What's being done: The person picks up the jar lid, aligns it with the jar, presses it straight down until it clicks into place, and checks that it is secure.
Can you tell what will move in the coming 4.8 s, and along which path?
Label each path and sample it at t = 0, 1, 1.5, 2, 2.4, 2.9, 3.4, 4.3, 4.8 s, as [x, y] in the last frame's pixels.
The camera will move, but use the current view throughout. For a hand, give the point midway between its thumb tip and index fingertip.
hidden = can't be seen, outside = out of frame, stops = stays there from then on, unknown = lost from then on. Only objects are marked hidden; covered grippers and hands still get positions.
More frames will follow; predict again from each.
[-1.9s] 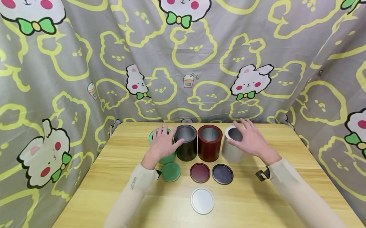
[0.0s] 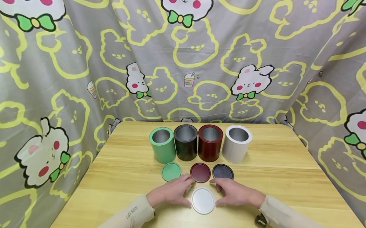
white round lid: [203, 201] [202, 199] [203, 199] [203, 195] [203, 187] [208, 177] [217, 162] [235, 145] [240, 139]
left hand: [194, 194] [196, 200] [196, 201] [197, 196] [197, 187] [201, 178] [210, 163] [228, 147] [234, 140]
right hand: [213, 196] [212, 200] [211, 199] [210, 196] [210, 186] [214, 178] [224, 163] [243, 147] [250, 140]

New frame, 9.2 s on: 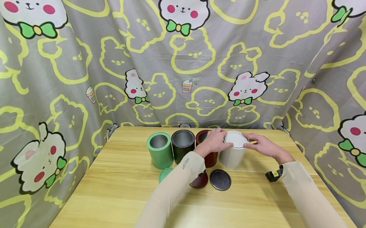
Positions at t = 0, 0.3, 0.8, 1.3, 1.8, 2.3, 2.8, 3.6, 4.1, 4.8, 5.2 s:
white round lid: [236, 139] [236, 139] [236, 140] [236, 140] [236, 139] [236, 139] [236, 139] [236, 140] [242, 139] [247, 138] [247, 138]
white cylindrical jar: [233, 151] [233, 151] [233, 151] [233, 151] [233, 151] [233, 151] [233, 151] [233, 150] [238, 149] [244, 149] [243, 149]
left hand: [232, 140] [232, 140] [232, 141] [233, 140] [233, 141] [232, 141] [232, 140] [233, 141] [238, 140] [244, 139] [242, 136]
right hand: [244, 139] [244, 139] [243, 139] [243, 139] [243, 140] [243, 139] [243, 140] [243, 139] [249, 138] [255, 138] [256, 136]

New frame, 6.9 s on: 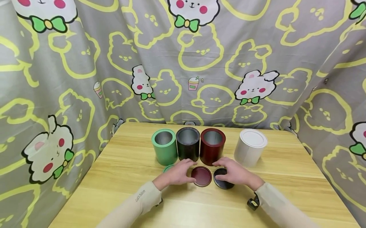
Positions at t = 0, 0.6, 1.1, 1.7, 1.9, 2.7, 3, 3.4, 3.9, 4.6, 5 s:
dark red round lid: [201, 176] [201, 176] [202, 176] [201, 177] [201, 177] [203, 178] [204, 176] [205, 174] [207, 167] [214, 156] [216, 149]
left hand: [197, 174] [197, 177] [196, 178] [195, 181] [195, 181] [196, 181] [196, 180] [197, 178] [200, 169] [207, 158] [208, 149]
right hand: [215, 172] [210, 178] [210, 179] [210, 179] [209, 179] [210, 179] [211, 178] [213, 174] [216, 166] [223, 155] [224, 148]

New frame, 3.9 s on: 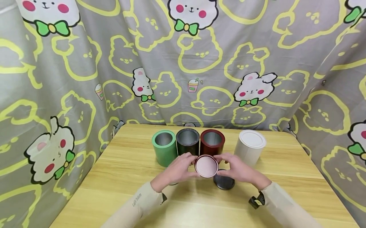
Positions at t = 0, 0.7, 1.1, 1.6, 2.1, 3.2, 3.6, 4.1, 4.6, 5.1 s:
dark red round lid: [206, 166] [213, 155] [215, 148] [215, 143] [215, 141] [214, 138] stops
left hand: [199, 169] [206, 158] [208, 149] [210, 146] [210, 143] [209, 141] stops
right hand: [216, 167] [222, 155] [224, 149] [224, 144] [224, 141] [222, 139] stops

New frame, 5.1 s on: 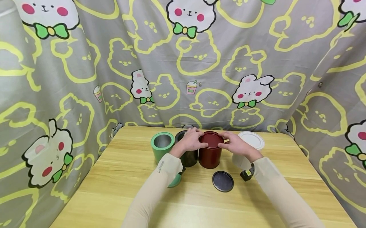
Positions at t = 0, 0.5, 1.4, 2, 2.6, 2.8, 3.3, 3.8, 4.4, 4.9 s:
left hand: [207, 140] [208, 140] [207, 140] [208, 140] [211, 139] [211, 138] [211, 137] [211, 146] [215, 174] [217, 182]
right hand: [217, 140] [217, 139] [217, 140] [218, 139] [220, 138] [221, 137] [222, 137] [225, 145] [230, 173] [229, 182]

